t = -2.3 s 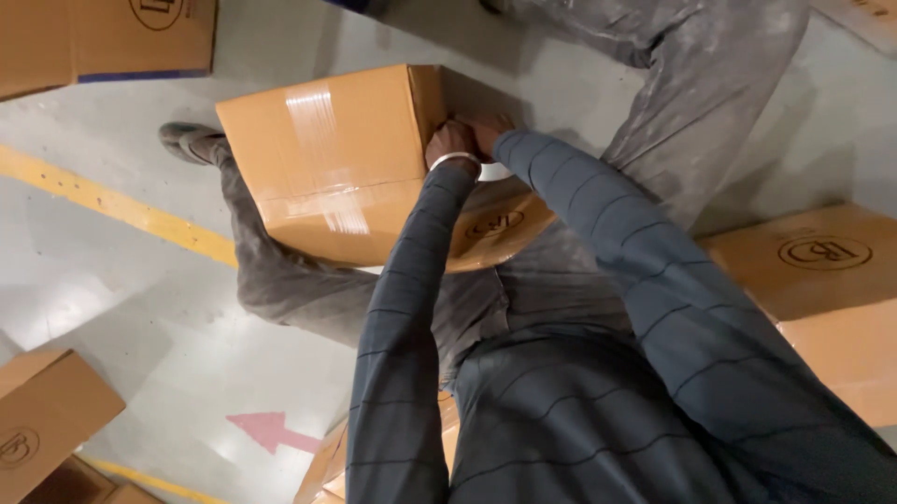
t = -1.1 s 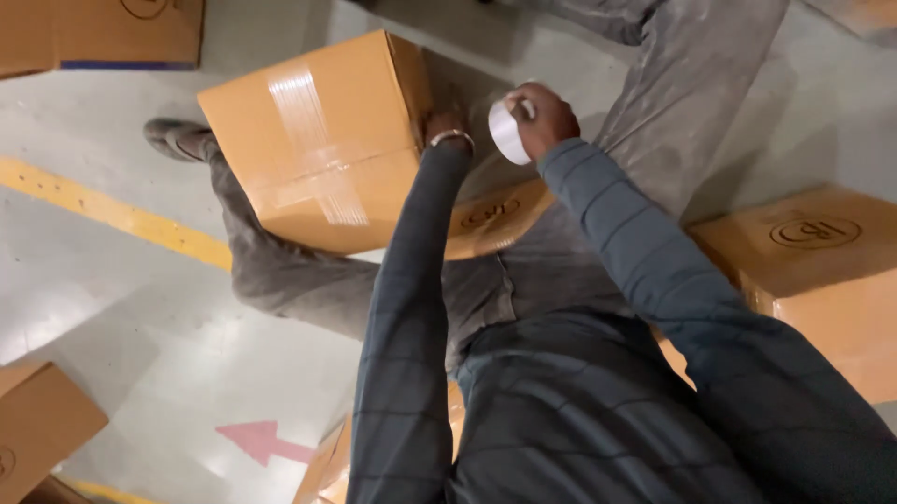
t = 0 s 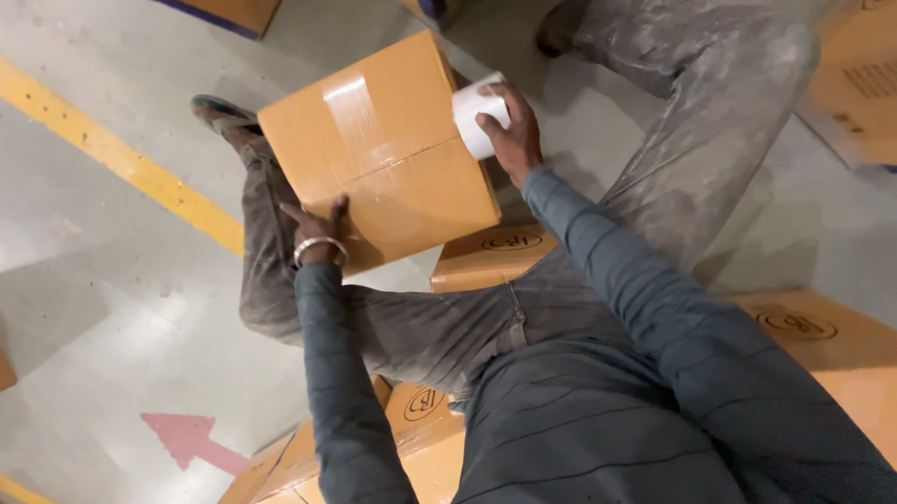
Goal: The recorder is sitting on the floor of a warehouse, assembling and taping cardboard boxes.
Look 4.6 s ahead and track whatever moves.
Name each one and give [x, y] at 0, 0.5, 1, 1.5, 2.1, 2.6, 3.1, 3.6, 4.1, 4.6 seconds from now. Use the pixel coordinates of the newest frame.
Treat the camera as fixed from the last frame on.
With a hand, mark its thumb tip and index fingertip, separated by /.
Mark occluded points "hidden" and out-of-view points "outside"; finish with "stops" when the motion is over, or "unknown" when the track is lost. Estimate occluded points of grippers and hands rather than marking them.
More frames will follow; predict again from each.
brown cardboard box: [378, 151] [351, 164] [351, 164] [351, 164] [351, 164] [369, 171] [364, 159] [373, 155] [380, 159] [375, 146]
roll of clear packing tape: [481, 118] [421, 103] [418, 127] [414, 127] [425, 120] [418, 116] [476, 150] [517, 173] stops
left hand: [347, 200]/[281, 207] [389, 149]/[330, 121] [356, 113]/[377, 86] [380, 98]/[384, 99] [326, 34]/[331, 44] [336, 56]/[340, 74] [340, 17]/[341, 45] [397, 61]/[315, 5] [385, 37]/[361, 43] [482, 128]/[452, 111]
right hand: [477, 121]/[479, 96] [418, 95]/[406, 66] [413, 120]/[398, 97] [408, 134]/[403, 60] [414, 143]/[412, 77] [407, 138]/[409, 74] [472, 168]/[462, 122] [497, 168]/[506, 163] stops

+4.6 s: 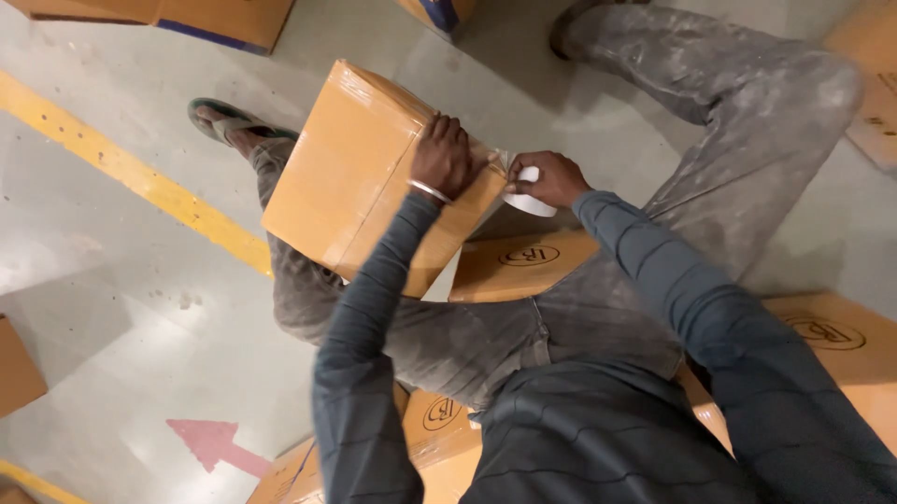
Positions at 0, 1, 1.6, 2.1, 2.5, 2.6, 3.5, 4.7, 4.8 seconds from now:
roll of clear packing tape: [531, 193] [524, 186] [523, 180] [528, 192] [527, 195] [526, 189] [525, 195] [580, 146] [581, 145]
left hand: [490, 151]/[458, 133] [512, 170]/[478, 156] [518, 166]/[505, 149] [524, 139]/[516, 126] [531, 150]/[522, 147] [529, 150]/[521, 150] [524, 146]/[517, 146] [536, 156]/[532, 138] [544, 167]/[543, 153]
right hand: [508, 190]/[514, 182] [499, 185]/[507, 170] [503, 177]/[503, 157] [516, 160]/[524, 138] [518, 161]/[525, 151] [517, 161]/[523, 153] [520, 162]/[524, 159] [584, 140]/[576, 139] [585, 136]/[576, 135]

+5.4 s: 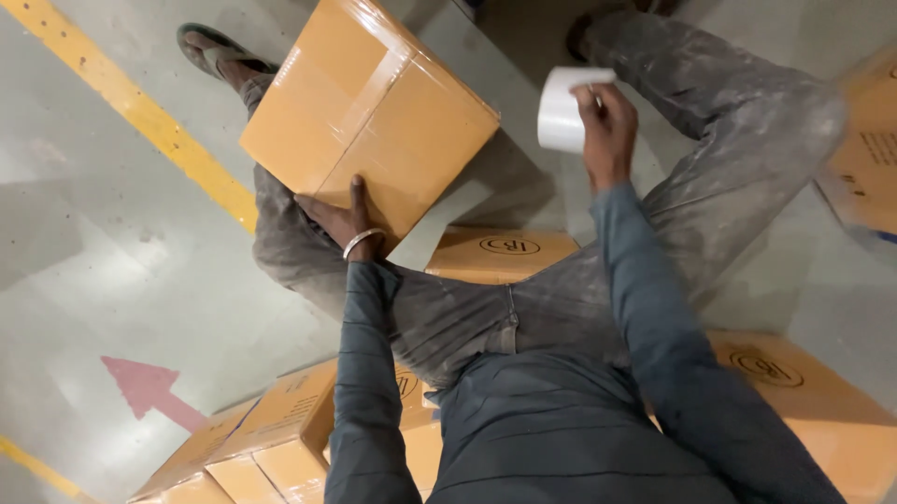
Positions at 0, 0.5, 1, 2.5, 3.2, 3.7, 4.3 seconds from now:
brown cardboard box: [370, 123] [360, 132] [391, 85] [344, 97] [392, 108] [416, 109] [437, 91]
roll of clear packing tape: [573, 109] [509, 114] [522, 93] [336, 196] [339, 202] [468, 240] [463, 239]
left hand: [360, 180]/[297, 193] [349, 184]/[288, 204] [327, 167]/[326, 161] [295, 122]/[291, 116] [300, 127]/[310, 135] [304, 124]/[316, 130] [293, 106]/[276, 98]
right hand: [577, 92]/[572, 92] [500, 77]/[499, 81] [519, 97]/[520, 78] [335, 220]/[324, 169] [345, 225]/[323, 168] [455, 242]/[461, 225] [451, 244]/[458, 232]

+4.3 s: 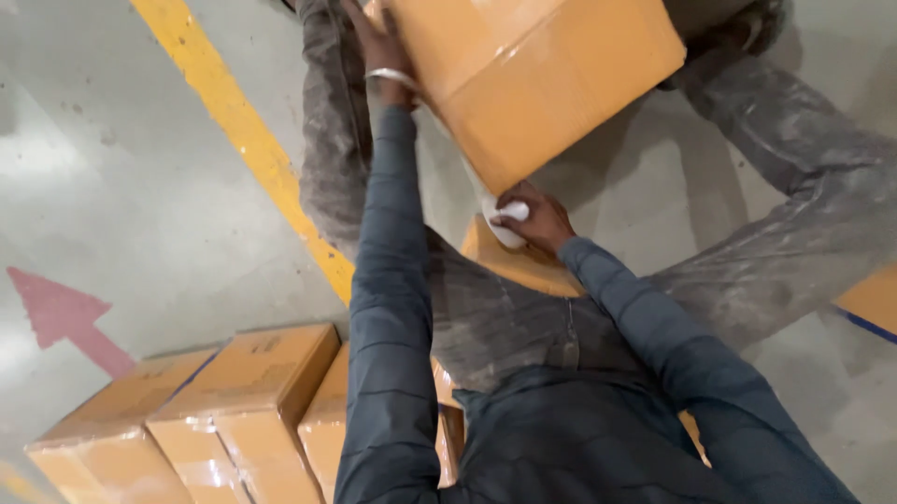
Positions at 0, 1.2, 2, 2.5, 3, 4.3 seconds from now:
brown cardboard box: [530, 63] [503, 53] [511, 55] [525, 54] [505, 55] [512, 56]
roll of clear packing tape: [506, 220] hidden [585, 179] [592, 60] [588, 62] [592, 68]
left hand: [368, 17]/[343, 2] [506, 183]/[502, 182] [501, 183]/[523, 154] [528, 204]/[522, 197] [497, 174]/[484, 142] [493, 175]/[449, 144]
right hand: [493, 221]/[502, 211] [497, 176]/[502, 167] [557, 170]/[556, 169] [541, 88]/[542, 89] [535, 92]/[539, 90] [535, 98]/[543, 95]

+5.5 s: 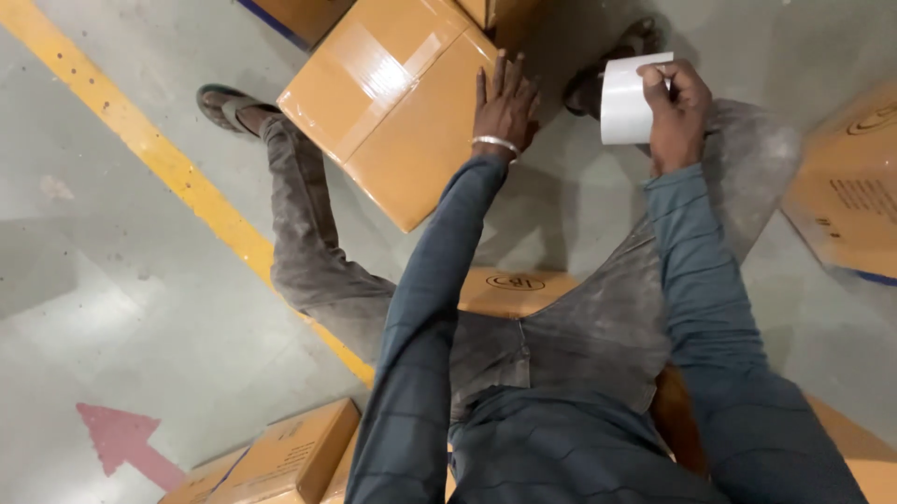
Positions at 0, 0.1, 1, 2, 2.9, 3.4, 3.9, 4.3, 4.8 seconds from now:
brown cardboard box: [395, 106] [392, 103] [425, 142] [454, 145] [415, 187] [428, 169] [428, 169] [428, 169] [429, 180]
roll of clear packing tape: [635, 99] [634, 91] [600, 111] [581, 121] [636, 94] [600, 112] [581, 139] [560, 135] [538, 224]
left hand: [532, 122]/[530, 77] [534, 129]/[536, 84] [415, 119]/[357, 63] [569, 117]/[559, 84] [379, 146]/[361, 130] [474, 132]/[459, 93] [565, 119]/[564, 97] [538, 95]/[521, 101] [488, 133]/[470, 131]
right hand: [641, 76]/[639, 79] [648, 66]/[644, 72] [609, 88]/[604, 97] [589, 95]/[572, 85] [661, 84]/[638, 82] [614, 99]/[597, 95] [582, 103]/[572, 87] [539, 174]/[607, 111] [549, 212]/[545, 190]

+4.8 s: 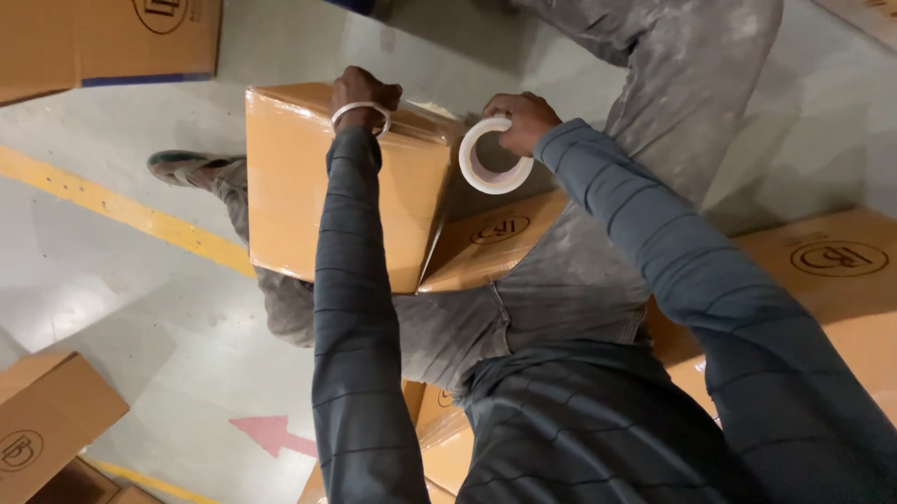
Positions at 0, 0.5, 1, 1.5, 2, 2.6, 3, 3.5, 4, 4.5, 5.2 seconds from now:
brown cardboard box: [350, 188] [347, 184] [346, 183] [349, 183] [345, 185] [335, 203] [296, 216] [290, 233] [286, 211] [291, 211] [292, 204]
roll of clear packing tape: [496, 155] [491, 156] [488, 160] [487, 166] [489, 170] [483, 152] [361, 90] [255, 105] [397, 144] [443, 169] [459, 205]
left hand: [393, 88]/[375, 96] [388, 95]/[366, 88] [394, 95]/[367, 92] [393, 102]/[359, 80] [453, 129]/[434, 133] [404, 89]/[374, 127] [258, 94]/[263, 140] [195, 142]/[202, 136] [203, 95]/[224, 107] [200, 87]/[223, 108] [199, 83]/[219, 100]
right hand: [502, 136]/[487, 113] [502, 144]/[485, 119] [500, 151]/[485, 122] [499, 158]/[486, 130] [499, 158]/[486, 128] [491, 147]/[485, 102] [373, 103]/[386, 52] [262, 118]/[267, 66] [397, 128]/[368, 83] [459, 160]/[421, 125] [463, 198]/[427, 160]

